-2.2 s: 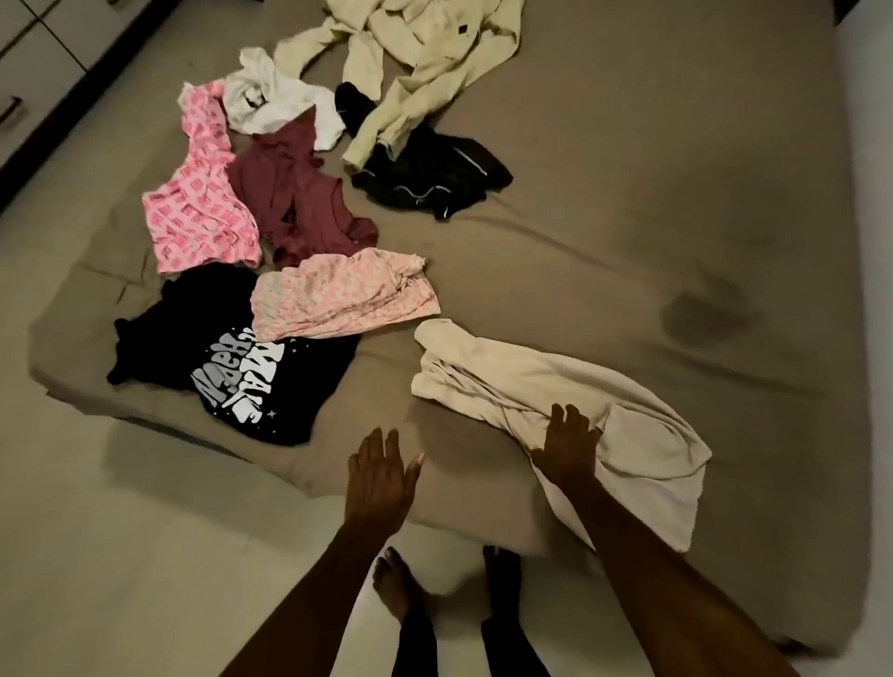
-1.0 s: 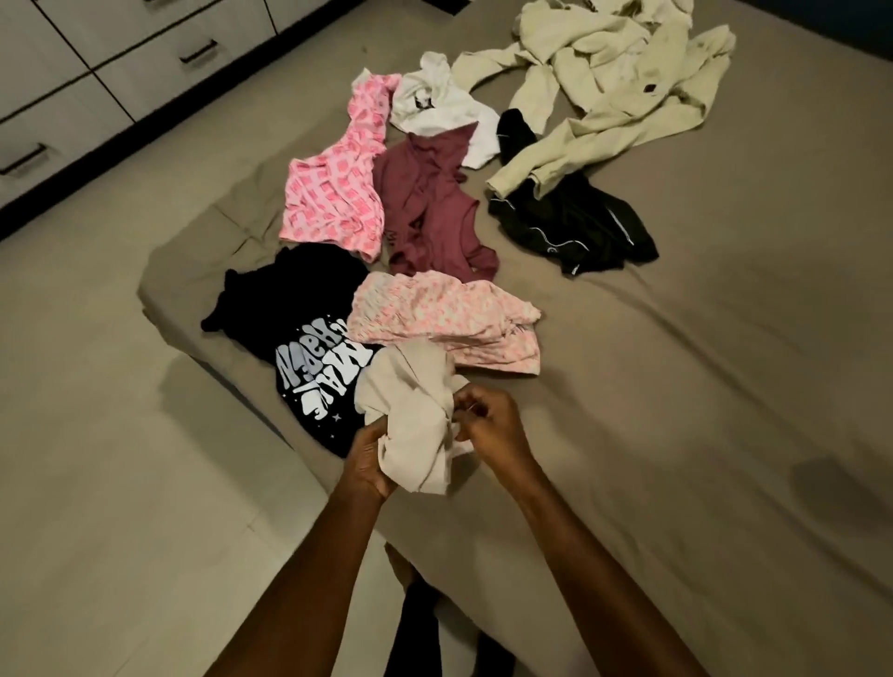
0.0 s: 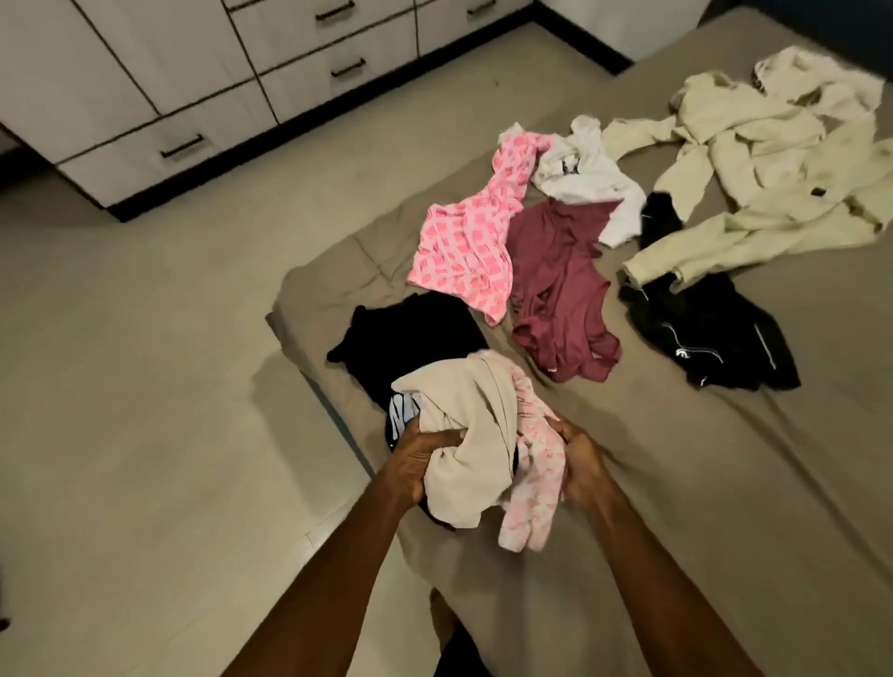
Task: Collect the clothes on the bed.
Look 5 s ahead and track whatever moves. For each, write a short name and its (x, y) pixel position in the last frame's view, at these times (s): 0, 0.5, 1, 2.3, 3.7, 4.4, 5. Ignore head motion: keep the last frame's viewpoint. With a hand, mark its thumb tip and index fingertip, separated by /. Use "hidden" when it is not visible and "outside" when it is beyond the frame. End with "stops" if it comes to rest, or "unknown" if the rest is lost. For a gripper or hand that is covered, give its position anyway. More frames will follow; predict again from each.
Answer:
beige garment: (465, 433) (255, 375) (97, 230) outside outside (774, 10) (792, 74)
pale pink floral shorts: (533, 454) (373, 395) (151, 229) outside outside (772, 28) (761, 103)
black printed T-shirt: (405, 356) (453, 443) (312, 377) (278, 103) hidden (679, 58) (688, 96)
left hand: (470, 444)/(462, 416) (223, 399)/(238, 334) (34, 243)/(57, 199) outside outside outside outside
right hand: (542, 421)/(517, 415) (370, 337)/(343, 348) (46, 151)/(113, 183) outside outside outside outside

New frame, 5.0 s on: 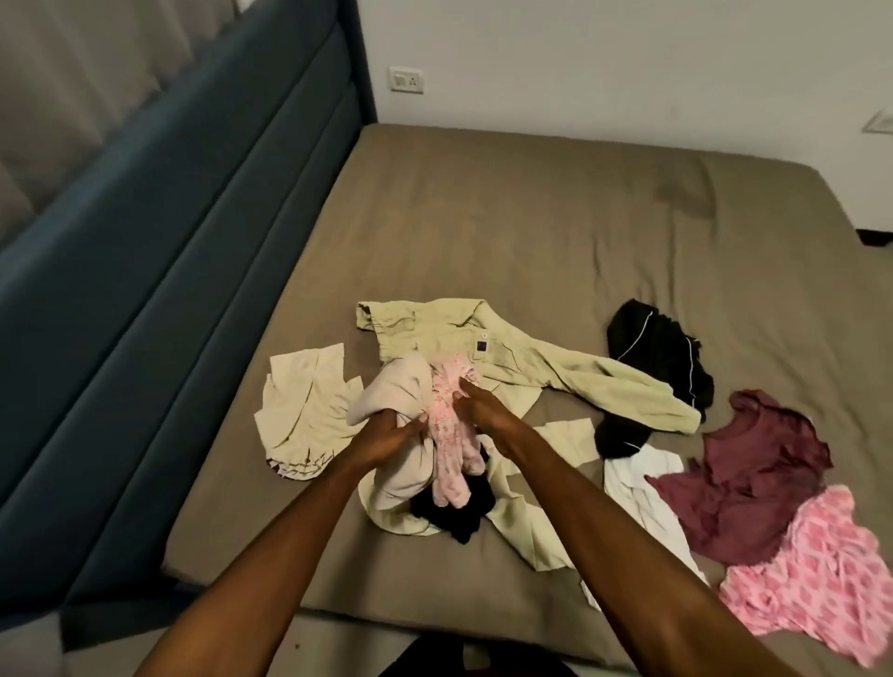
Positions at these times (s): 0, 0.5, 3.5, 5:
pale pink floral shorts: (451, 426) (477, 394) stops
bright pink patterned top: (816, 579) (816, 579) (667, 462) (455, 512)
maroon top: (746, 482) (746, 482) (768, 451) (527, 386)
white garment: (645, 503) (645, 503) (645, 503) (643, 532)
left hand: (431, 408)/(412, 404) (523, 432)/(506, 408) (673, 459)/(685, 446) (547, 513)/(535, 498)
right hand: (457, 394)/(458, 381) (547, 430)/(555, 419) (726, 478)/(736, 470) (616, 537)/(653, 526)

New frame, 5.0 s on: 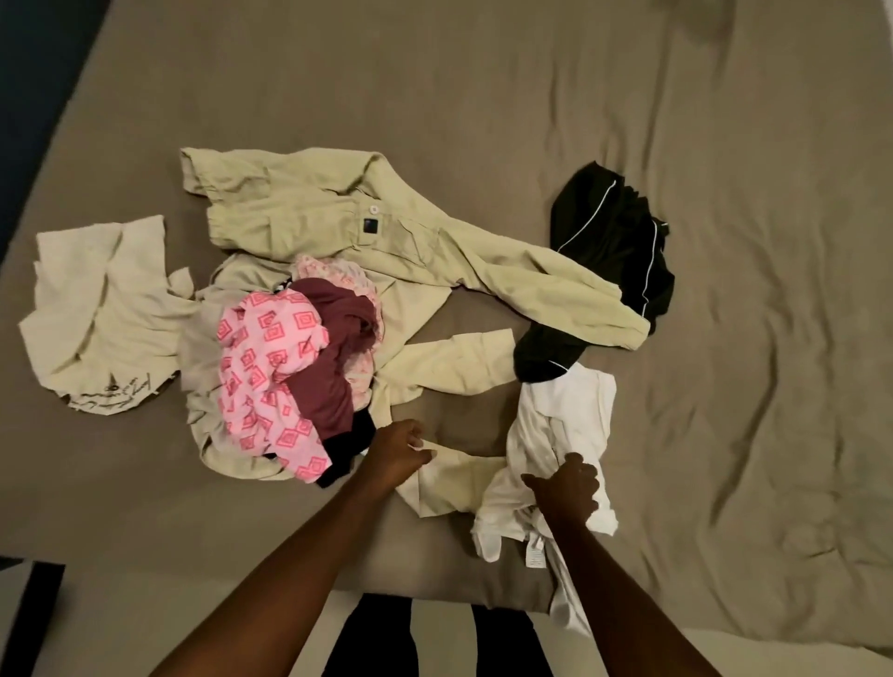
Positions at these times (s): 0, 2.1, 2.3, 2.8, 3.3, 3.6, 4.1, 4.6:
white garment: (558, 461) (189, 441) stops
khaki cargo pants: (391, 235) (238, 273) (196, 315) (244, 347) stops
cream long-sleeved shirt: (405, 377) (405, 377) (405, 377) (405, 377) (406, 384) (407, 370) (401, 304) (384, 246)
black garment with white piping: (611, 251) (611, 251) (611, 251) (611, 251) (611, 251) (611, 251) (573, 283) (385, 345)
left hand: (431, 461)/(421, 439) (215, 284)/(246, 305) (57, 360)/(123, 354) (261, 480)/(265, 484) (402, 466)/(389, 475) (426, 428)/(426, 425) (400, 327)/(400, 320) (347, 329)/(353, 337)
right hand: (519, 481)/(567, 467) (276, 332)/(249, 330) (265, 393)/(220, 387) (406, 478)/(387, 464) (456, 422)/(457, 356) (499, 370)/(518, 328) (529, 357)/(509, 337) (395, 355)/(328, 270)

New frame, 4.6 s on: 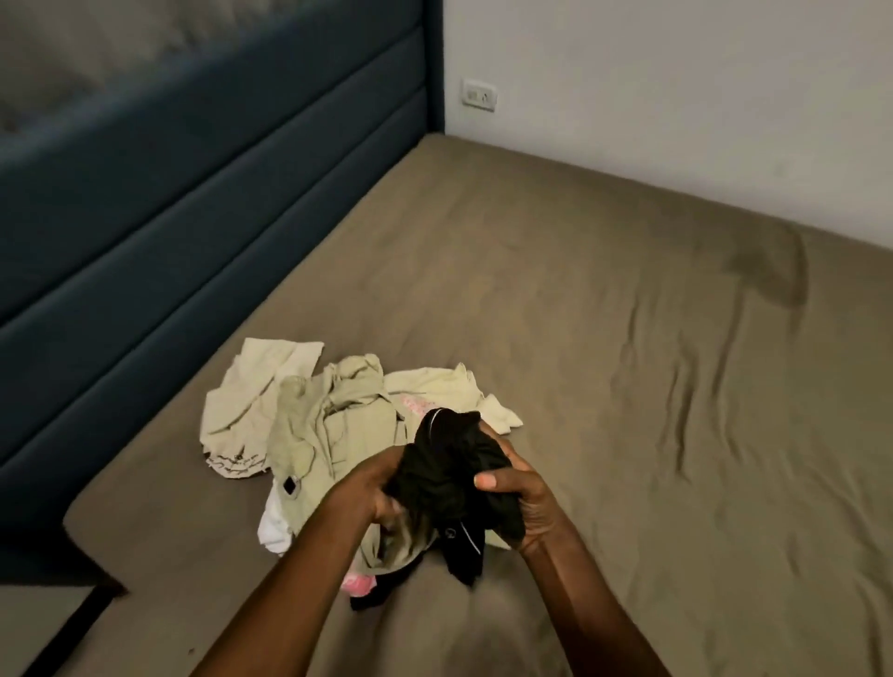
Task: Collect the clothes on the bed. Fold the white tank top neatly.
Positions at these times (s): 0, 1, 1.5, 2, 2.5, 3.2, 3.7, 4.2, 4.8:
black garment with white piping: (453, 486) (314, 502) stops
white printed tank top: (251, 402) (251, 402) (252, 397) (191, 413) (240, 362) (360, 461) (377, 452) (394, 418) (429, 433)
left hand: (432, 464)/(434, 471) (214, 480)/(213, 489) (218, 443)/(213, 442) (157, 402)/(174, 395) (199, 304)/(212, 297) (281, 495)/(282, 508) (318, 488)/(311, 493) (364, 415)/(366, 407) (419, 362)/(432, 372)
right hand: (470, 488)/(443, 427) (251, 438)/(254, 425) (256, 471)/(263, 449) (199, 405)/(182, 400) (191, 319)/(169, 313) (393, 495)/(383, 494) (374, 517)/(377, 513) (393, 488)/(403, 502) (449, 448)/(436, 451)

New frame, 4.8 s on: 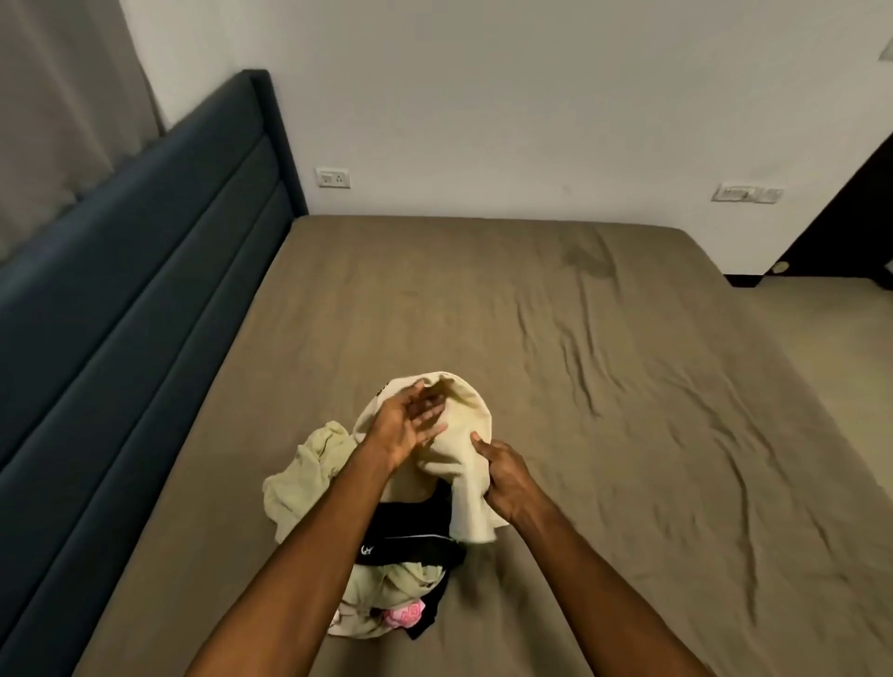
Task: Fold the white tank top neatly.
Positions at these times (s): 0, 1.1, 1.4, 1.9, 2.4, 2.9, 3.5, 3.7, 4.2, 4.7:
white printed tank top: (444, 440) (499, 515) (498, 540) (497, 535) (527, 471) (557, 469) (614, 430) (652, 404) (736, 460) (783, 550)
left hand: (426, 389)/(437, 392) (518, 434)/(515, 455) (539, 472)/(537, 479) (533, 489)/(521, 485) (475, 500)/(486, 504) (471, 520)/(480, 519) (477, 422)/(479, 429) (482, 392)/(486, 388) (511, 395)/(514, 389) (530, 442)/(539, 445)
right hand: (469, 437)/(458, 446) (523, 439)/(534, 406) (535, 463)/(520, 454) (559, 459)/(542, 452) (595, 388)/(589, 373) (646, 369)/(640, 359) (790, 332)/(797, 328) (859, 319)/(868, 317) outside outside

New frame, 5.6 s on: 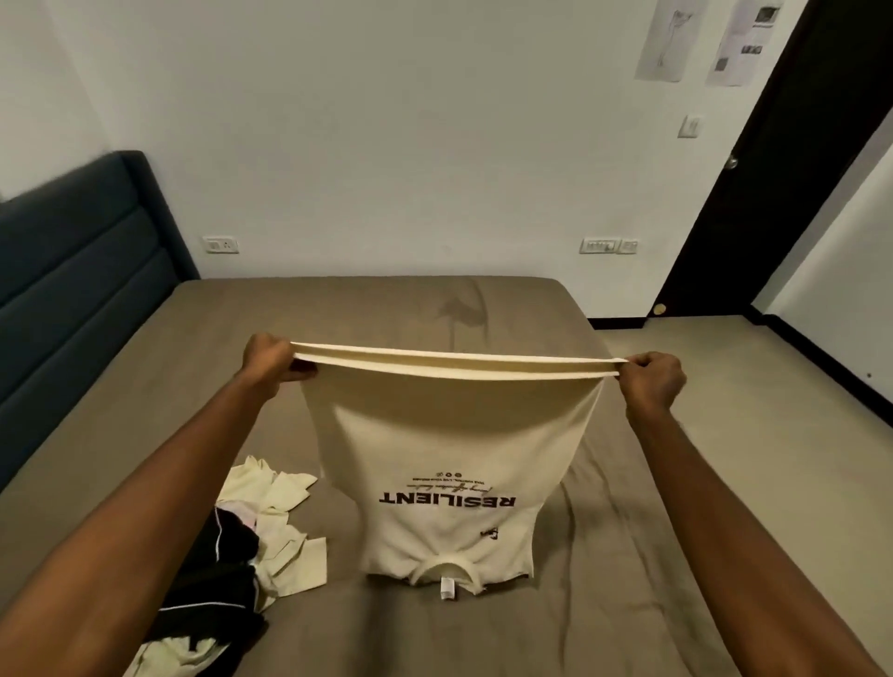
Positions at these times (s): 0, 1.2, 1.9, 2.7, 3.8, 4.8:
white printed tank top: (449, 463) (465, 551) (465, 587) (465, 579) (461, 581) (454, 575)
left hand: (288, 363)/(299, 358) (325, 651)/(345, 635) outside (366, 574)/(355, 577) (370, 563)/(359, 564) outside
right hand: (618, 371)/(620, 366) (624, 637)/(619, 621) outside (577, 581)/(579, 572) (559, 561)/(560, 541) (363, 555)/(372, 544)

